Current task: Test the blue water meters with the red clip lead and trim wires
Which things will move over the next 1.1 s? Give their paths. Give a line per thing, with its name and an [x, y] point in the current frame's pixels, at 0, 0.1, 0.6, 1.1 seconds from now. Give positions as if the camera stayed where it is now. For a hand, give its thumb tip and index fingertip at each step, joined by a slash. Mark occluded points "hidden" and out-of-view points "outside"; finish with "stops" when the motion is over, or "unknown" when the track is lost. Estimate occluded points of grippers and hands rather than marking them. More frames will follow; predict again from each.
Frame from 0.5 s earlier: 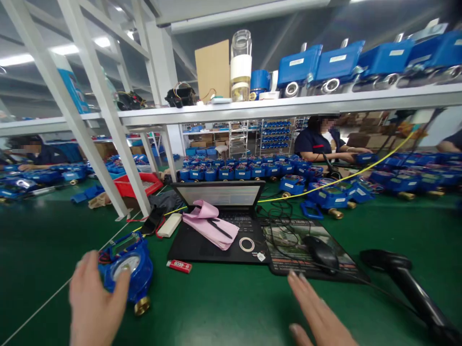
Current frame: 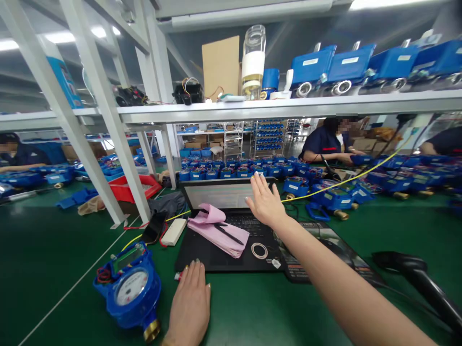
right hand: [248, 196]/[251, 178] [245, 187]/[248, 172] [230, 182]/[228, 172] [219, 239]/[221, 231]

